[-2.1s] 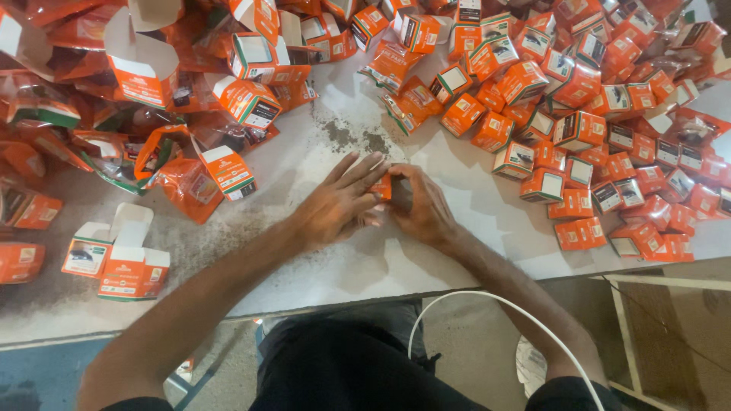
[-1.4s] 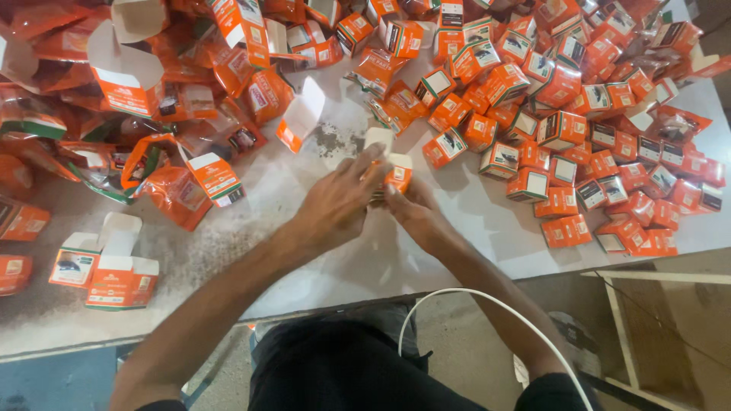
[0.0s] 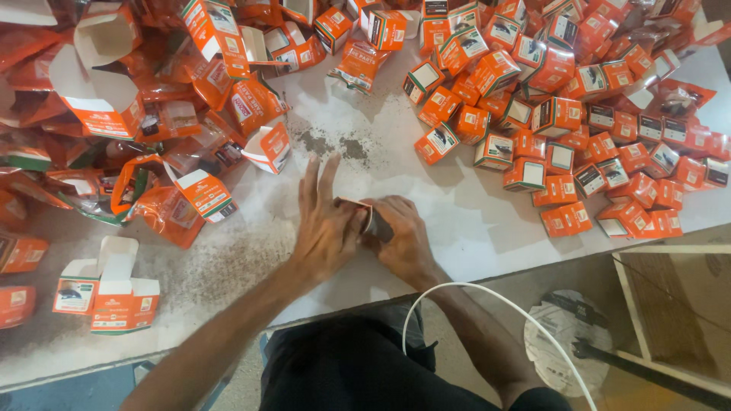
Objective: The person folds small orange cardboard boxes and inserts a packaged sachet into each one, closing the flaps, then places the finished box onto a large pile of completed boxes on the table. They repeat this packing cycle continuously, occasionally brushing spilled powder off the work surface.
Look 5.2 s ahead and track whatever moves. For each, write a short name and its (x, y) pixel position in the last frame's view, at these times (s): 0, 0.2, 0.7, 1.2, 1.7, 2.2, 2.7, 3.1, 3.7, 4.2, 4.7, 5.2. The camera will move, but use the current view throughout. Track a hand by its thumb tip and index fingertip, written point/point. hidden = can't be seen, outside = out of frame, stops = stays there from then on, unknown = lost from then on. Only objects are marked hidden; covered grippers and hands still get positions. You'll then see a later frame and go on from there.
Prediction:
small orange cardboard box: (365, 219) (360, 216) (352, 210) (358, 211) (366, 213) (420, 163) (429, 161) stops
small orange cardboard box: (267, 146) (267, 146) (267, 146) (267, 146) (267, 146) (244, 195) (352, 179) (363, 203) (357, 212) (361, 211) (356, 204) (348, 208)
small orange cardboard box: (217, 34) (217, 34) (217, 34) (217, 34) (217, 34) (217, 34) (217, 34) (277, 103) (301, 120) stops
orange plastic sachet: (256, 104) (256, 104) (256, 104) (256, 104) (256, 104) (256, 104) (254, 90) (307, 130) (362, 212) (369, 213) (354, 207) hidden
left hand: (361, 216)/(360, 204) (348, 212)/(338, 187) (342, 212)/(357, 197) (354, 210)/(355, 192) (354, 230)/(353, 217) (285, 212)/(287, 176) (281, 133)/(286, 112) (305, 140)/(301, 120) (347, 239)/(354, 213) (360, 214)/(354, 208) (359, 203)/(345, 195) (343, 204)/(352, 199)
right hand: (358, 242)/(362, 203) (357, 237)/(368, 198) (363, 231)/(359, 199) (359, 228)/(365, 203) (361, 228)/(379, 200) (387, 203)/(407, 160) (362, 198)/(359, 176) (357, 219)/(361, 197) (356, 239)/(360, 183) (362, 235)/(374, 177) (357, 229)/(384, 188) (366, 232)/(361, 200)

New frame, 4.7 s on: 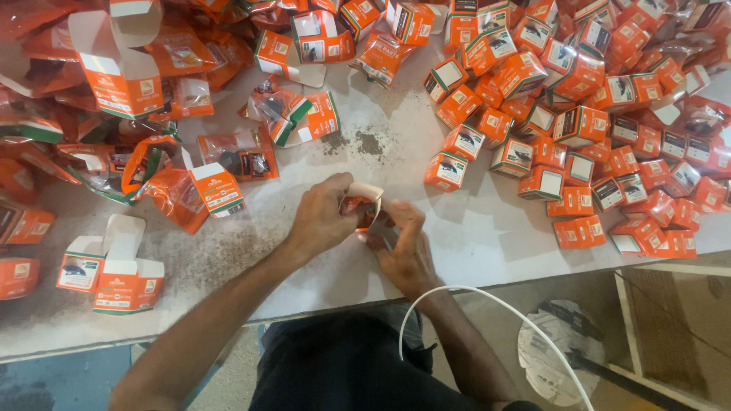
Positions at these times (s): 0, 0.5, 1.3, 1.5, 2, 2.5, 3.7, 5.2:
small orange cardboard box: (364, 211) (356, 215) (368, 223) (359, 218) (484, 192) stops
small orange cardboard box: (314, 118) (314, 118) (314, 118) (314, 118) (377, 175) (375, 209) (383, 218) (385, 222)
orange plastic sachet: (278, 111) (278, 111) (278, 111) (278, 111) (278, 111) (320, 147) (377, 216) hidden
left hand: (366, 208)/(351, 199) (350, 209)/(359, 204) (354, 247)/(357, 233) (342, 251)/(344, 237) (351, 183)/(375, 153) (311, 155)/(323, 137) (384, 212)/(374, 192) (373, 238)/(378, 224)
right hand: (362, 235)/(393, 196) (372, 239)/(369, 206) (364, 241)/(378, 210) (356, 249)/(367, 199) (373, 205)/(405, 154) (367, 229)/(393, 185) (379, 236)/(386, 199) (384, 239)/(404, 215)

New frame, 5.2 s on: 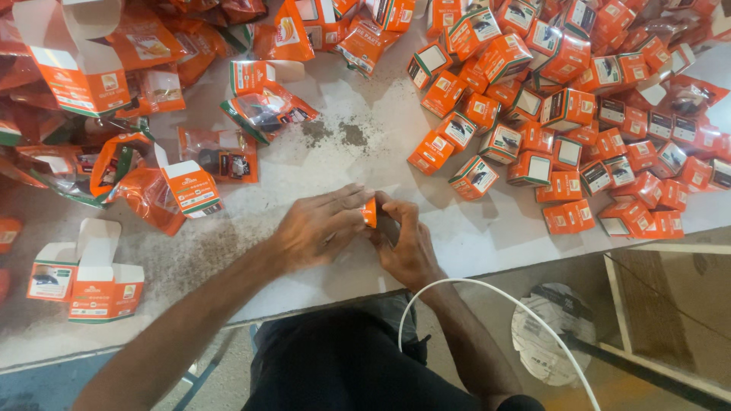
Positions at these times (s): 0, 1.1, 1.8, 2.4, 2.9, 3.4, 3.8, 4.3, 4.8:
small orange cardboard box: (372, 213) (478, 149) stops
small orange cardboard box: (251, 78) (371, 183) (359, 223) (343, 217) (340, 219) (327, 215) (330, 209) (339, 216) (327, 240)
orange plastic sachet: (268, 111) (268, 111) (337, 240) (340, 228) (341, 217) (328, 215) hidden hidden hidden
left hand: (358, 231)/(363, 217) (349, 192)/(347, 149) (329, 250)/(327, 226) (337, 244)/(340, 217) (337, 206)/(340, 191) (324, 208)/(333, 193) (331, 204)/(340, 193) (332, 230)/(335, 216) (326, 257)/(330, 248)
right hand: (371, 232)/(390, 206) (350, 222)/(382, 169) (355, 228)/(362, 201) (344, 229)/(348, 201) (337, 238)/(347, 203) (343, 230)/(343, 199) (346, 225)/(339, 194) (343, 227)/(352, 210) (341, 238)/(323, 210)

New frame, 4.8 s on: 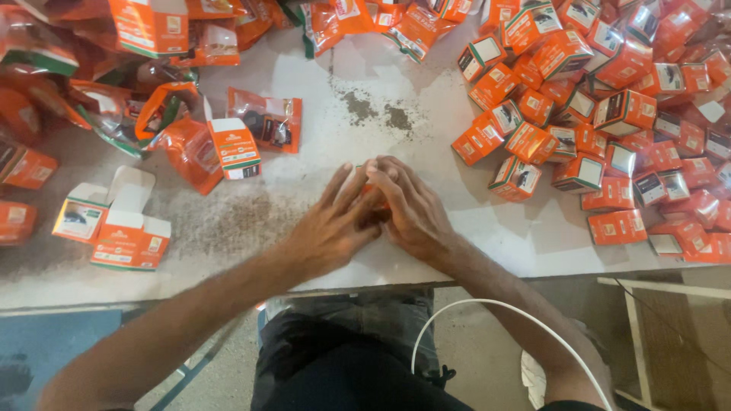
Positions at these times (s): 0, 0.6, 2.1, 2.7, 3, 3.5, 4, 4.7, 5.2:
small orange cardboard box: (378, 200) (457, 121) (457, 121) (457, 121) (457, 121) (457, 121) (457, 121) (457, 121) (501, 65)
small orange cardboard box: (235, 148) (309, 151) (359, 158) (363, 172) (367, 172) (357, 163) (362, 175) (368, 167) (485, 97)
orange plastic sachet: (265, 121) (339, 118) (285, 127) (357, 170) (361, 173) hidden hidden hidden hidden
orange plastic sachet: (336, 23) (336, 23) (336, 23) (336, 23) (336, 23) (336, 23) (336, 23) (336, 23) (305, 58)
left hand: (369, 227)/(375, 216) (310, 180)/(302, 162) (297, 148)/(279, 109) (360, 191)/(366, 160) (364, 169)/(357, 150) (347, 163)/(353, 151) (346, 176)/(364, 153) (350, 201)/(357, 180) (372, 26)/outside
right hand: (386, 209)/(375, 168) (351, 208)/(344, 148) (365, 187)/(382, 138) (359, 197)/(370, 153) (360, 197)/(370, 152) (363, 192)/(362, 156) (361, 192)/(376, 161) (376, 190)/(382, 142) (451, 121)/(470, 81)

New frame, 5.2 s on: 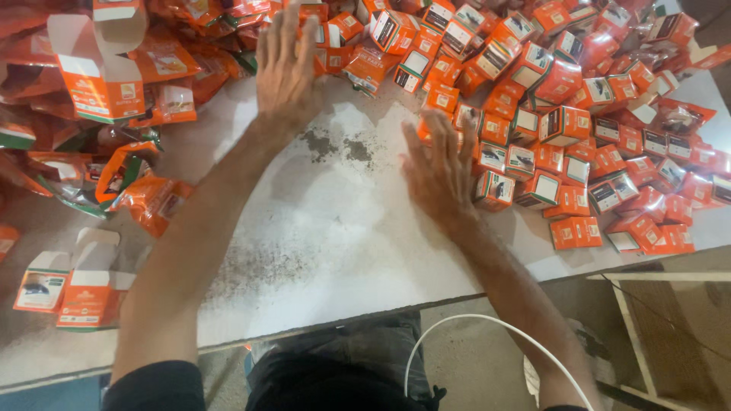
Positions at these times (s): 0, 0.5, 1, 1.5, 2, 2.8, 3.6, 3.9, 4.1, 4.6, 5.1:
small orange cardboard box: (328, 51) (324, 108) (358, 183) (368, 201) (361, 190) (344, 190) (353, 195) (356, 197) (350, 197) (411, 91) (411, 91)
small orange cardboard box: hidden (321, 18) (321, 18) (321, 18) (321, 18) (321, 18) (321, 18) (321, 18) (321, 18) (326, 1) (391, 140)
orange plastic sachet: (265, 108) (242, 146) (264, 159) (361, 211) (350, 186) (340, 192) hidden hidden hidden hidden hidden
left hand: (319, 75)/(320, 21) (320, 124)/(312, 95) (267, 189)/(268, 143) (348, 227)/(348, 214) (346, 196)/(348, 181) (325, 179)/(332, 181) (340, 209)/(348, 195) (341, 218)/(345, 206) (339, 222)/(349, 199) (329, 29)/outside (382, 84)/(394, 54)
right hand: (403, 154)/(412, 119) (370, 197)/(371, 155) (362, 208)/(368, 167) (364, 210)/(357, 179) (355, 214)/(353, 176) (354, 215)/(348, 179) (356, 216)/(372, 186) (357, 216)/(366, 181) (360, 207)/(360, 169) (368, 184)/(381, 139) (381, 173)/(401, 126)

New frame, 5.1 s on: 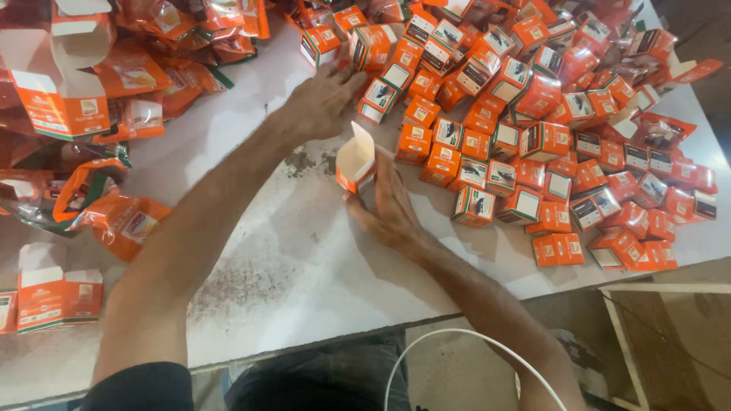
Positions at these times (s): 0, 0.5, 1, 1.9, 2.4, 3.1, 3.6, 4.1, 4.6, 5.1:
small orange cardboard box: (355, 163) (343, 199) (344, 203) (331, 201) (328, 201) (333, 206) (341, 206) (388, 150) (450, 102) (450, 102)
small orange cardboard box: (371, 47) (371, 47) (371, 47) (371, 47) (371, 47) (371, 47) (371, 47) (371, 47) (355, 82) (322, 181)
orange plastic sachet: (346, 78) (275, 164) (331, 199) (328, 203) (326, 203) hidden hidden hidden hidden hidden
left hand: (352, 102)/(363, 72) (278, 187)/(275, 155) (325, 228)/(335, 191) (324, 198)/(319, 187) (314, 192)/(321, 193) (327, 225)/(330, 205) (329, 227)/(323, 216) (316, 185)/(316, 159) (352, 116)/(335, 89) (210, 107)/(193, 68)
right hand: (350, 195)/(370, 146) (335, 219)/(344, 181) (333, 225)/(336, 180) (328, 226)/(345, 181) (330, 224)/(331, 196) (333, 227)/(354, 196) (338, 225)/(352, 194) (362, 177)/(387, 139) (363, 168)/(378, 132) (329, 203)/(343, 164)

